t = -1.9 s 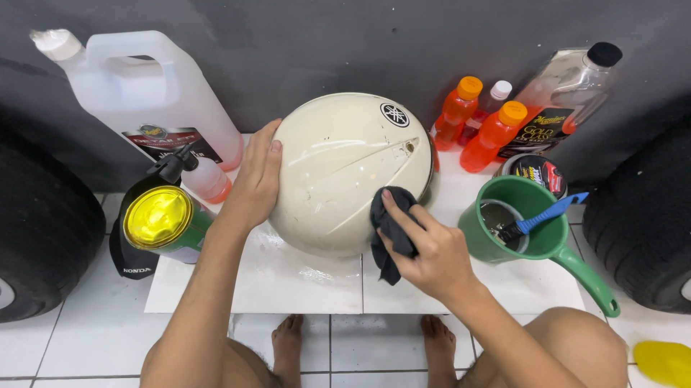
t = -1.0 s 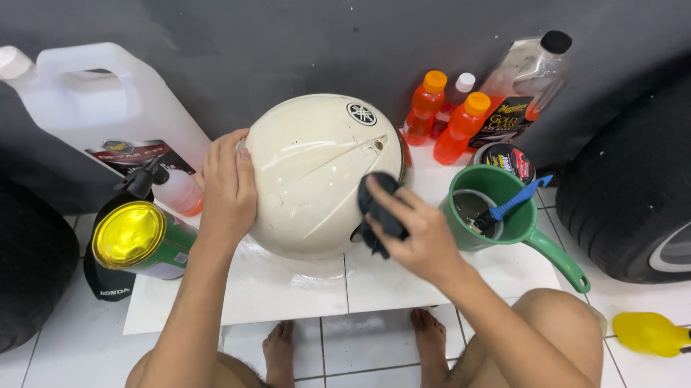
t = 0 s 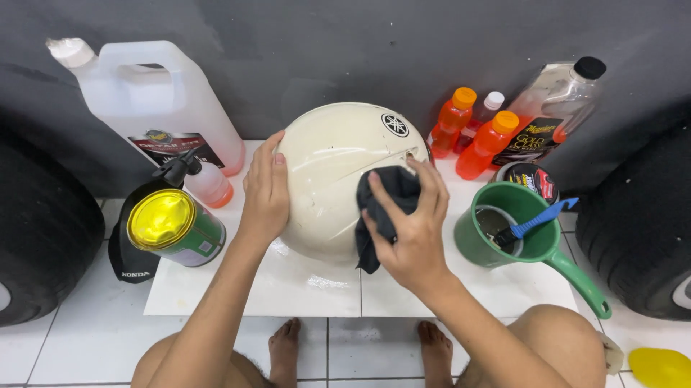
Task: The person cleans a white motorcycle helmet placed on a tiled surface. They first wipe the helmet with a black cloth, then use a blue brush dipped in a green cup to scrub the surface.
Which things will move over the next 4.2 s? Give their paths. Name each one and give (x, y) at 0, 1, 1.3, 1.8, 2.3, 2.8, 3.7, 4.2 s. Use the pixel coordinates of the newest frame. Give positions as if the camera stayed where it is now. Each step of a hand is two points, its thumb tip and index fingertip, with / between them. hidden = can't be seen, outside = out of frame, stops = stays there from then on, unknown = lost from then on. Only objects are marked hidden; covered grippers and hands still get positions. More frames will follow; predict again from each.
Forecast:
white motorcycle helmet: (350, 181) (344, 183) (347, 175) (349, 175) (349, 171) (354, 171) (360, 171) (358, 159)
black cloth: (384, 209) (393, 203) (362, 197) (365, 220) (354, 207) (325, 201) (330, 216) (320, 181)
left hand: (276, 155)/(283, 134) (390, 247)/(425, 229) (345, 217)/(362, 195) (372, 258)/(371, 225) (360, 242)/(351, 209) (329, 227)/(310, 207) (326, 243)/(338, 203) (322, 203)/(323, 162)
right hand: (366, 209)/(369, 177) (460, 194)/(421, 139) (472, 171)/(446, 146) (453, 170)/(437, 147) (453, 173)/(437, 147) (454, 172)/(439, 146) (465, 173)/(447, 149) (456, 164)/(442, 137)

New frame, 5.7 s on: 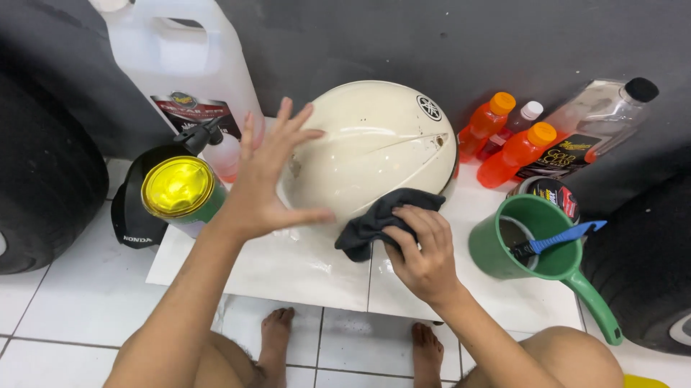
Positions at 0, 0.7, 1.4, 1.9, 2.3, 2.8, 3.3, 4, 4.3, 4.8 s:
white motorcycle helmet: (369, 164) (368, 161) (358, 170) (362, 169) (361, 177) (360, 178) (370, 171) (373, 173) (373, 170) (362, 171)
black cloth: (384, 220) (421, 209) (422, 216) (415, 237) (435, 227) (412, 257) (450, 216) (435, 238) (446, 223) (444, 204)
left hand: (337, 220)/(326, 138) (276, 142)/(288, 127) (263, 185)/(266, 187) (277, 149)/(279, 137) (281, 188)/(273, 174) (266, 133)/(280, 131) (283, 163)/(280, 142) (292, 120)/(307, 102) (285, 134)/(296, 111) (285, 116)/(302, 104)
right hand: (388, 231)/(389, 228) (409, 224)/(431, 186) (419, 232)/(423, 205) (415, 245)/(423, 223) (444, 236)/(444, 210) (408, 271)/(424, 244) (452, 223)/(456, 191) (426, 252)/(458, 213) (444, 228)/(464, 193) (453, 204)/(450, 174)

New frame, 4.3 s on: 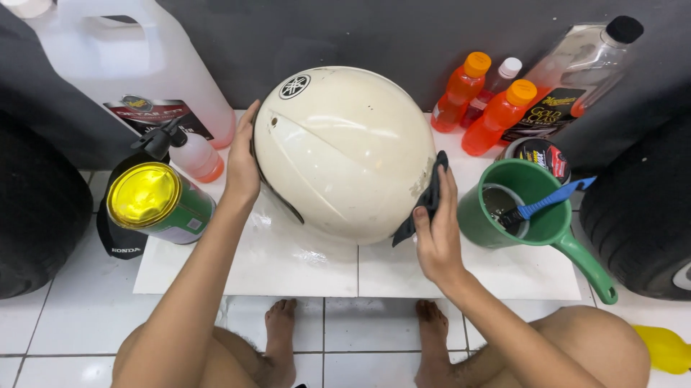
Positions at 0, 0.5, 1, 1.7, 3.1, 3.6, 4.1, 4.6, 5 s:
white motorcycle helmet: (344, 154) (336, 155) (336, 156) (343, 148) (346, 149) (346, 144) (353, 134) (356, 132) (351, 125)
black cloth: (425, 200) (420, 182) (398, 193) (412, 180) (410, 214) (411, 204) (418, 196) (396, 192) (397, 203)
left hand: (248, 127)/(258, 101) (245, 107)/(265, 93) (244, 108)/(264, 90) (248, 120)/(260, 103) (237, 117)/(264, 99) (243, 132)/(254, 111) (243, 126)/(261, 119) (253, 114)/(265, 99) (250, 109)/(260, 96)
right hand: (423, 206)/(442, 167) (430, 180)/(422, 149) (383, 222)/(361, 207) (417, 177)/(410, 144) (415, 222)/(417, 190) (418, 206)/(419, 173) (440, 179)/(446, 149) (391, 217)/(376, 189) (407, 211)/(400, 181)

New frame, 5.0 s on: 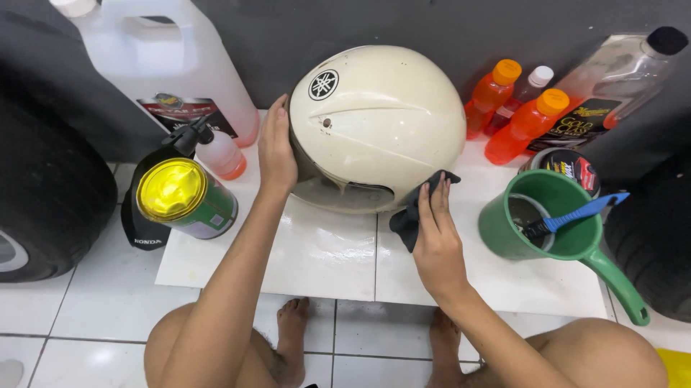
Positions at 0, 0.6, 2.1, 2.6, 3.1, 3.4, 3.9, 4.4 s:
black cloth: (419, 209) (428, 214) (431, 199) (448, 175) (448, 182) (449, 180) (450, 194) (445, 196)
left hand: (277, 110)/(286, 98) (277, 110)/(285, 98) (279, 109)/(287, 97) (273, 112)/(287, 99) (279, 102)/(291, 95) (280, 92)/(295, 91) (287, 102)/(293, 113) (286, 105)/(299, 102)
right hand: (428, 217)/(423, 187) (445, 201)/(435, 177) (438, 189)/(431, 173) (461, 166)/(466, 133) (455, 182)/(463, 143) (455, 182)/(465, 144) (454, 197)/(465, 160) (452, 201)/(443, 169)

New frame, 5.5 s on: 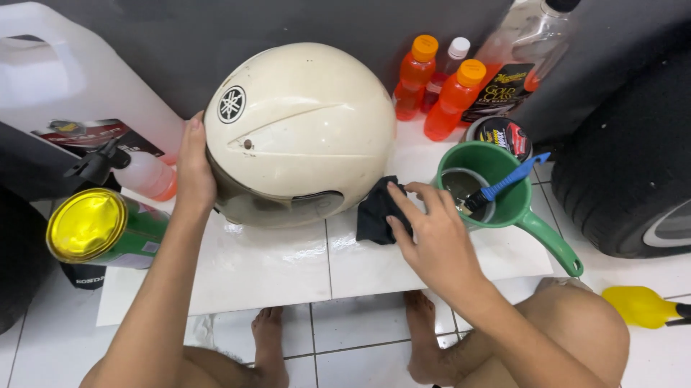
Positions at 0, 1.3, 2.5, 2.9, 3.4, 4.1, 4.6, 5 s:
blue-handled brush: (502, 183) (503, 153) (509, 145) (492, 150) (499, 149) (471, 147) (328, 147) (370, 148)
right hand: (394, 218)/(390, 187) (517, 132)/(516, 136) (510, 129)/(507, 124) (502, 126)/(498, 120) (503, 136)/(501, 124) (504, 148)/(519, 157) (342, 151)/(360, 139) (395, 143)/(417, 140)

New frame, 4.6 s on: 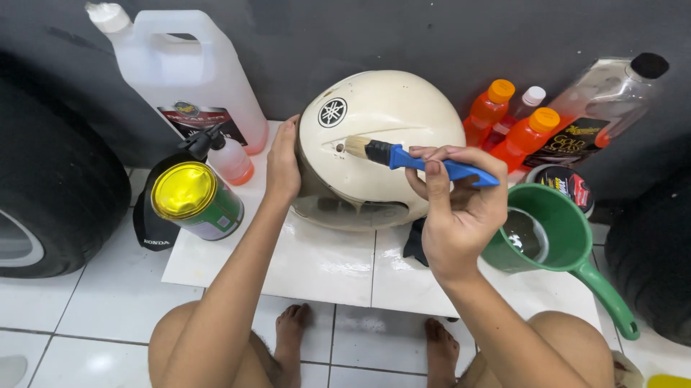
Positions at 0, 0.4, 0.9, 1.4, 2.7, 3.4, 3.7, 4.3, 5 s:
blue-handled brush: (419, 161) (452, 168) (480, 171) (491, 181) (524, 194) (506, 202) (494, 214) (464, 226) (370, 217)
right hand: (433, 165)/(451, 158) (480, 167)/(501, 168) (514, 170)/(534, 174) (521, 181)/(541, 188) (564, 191)/(570, 197) (518, 197)/(524, 206) (503, 208)/(510, 216) (473, 231)/(482, 243) (373, 230)/(378, 242)

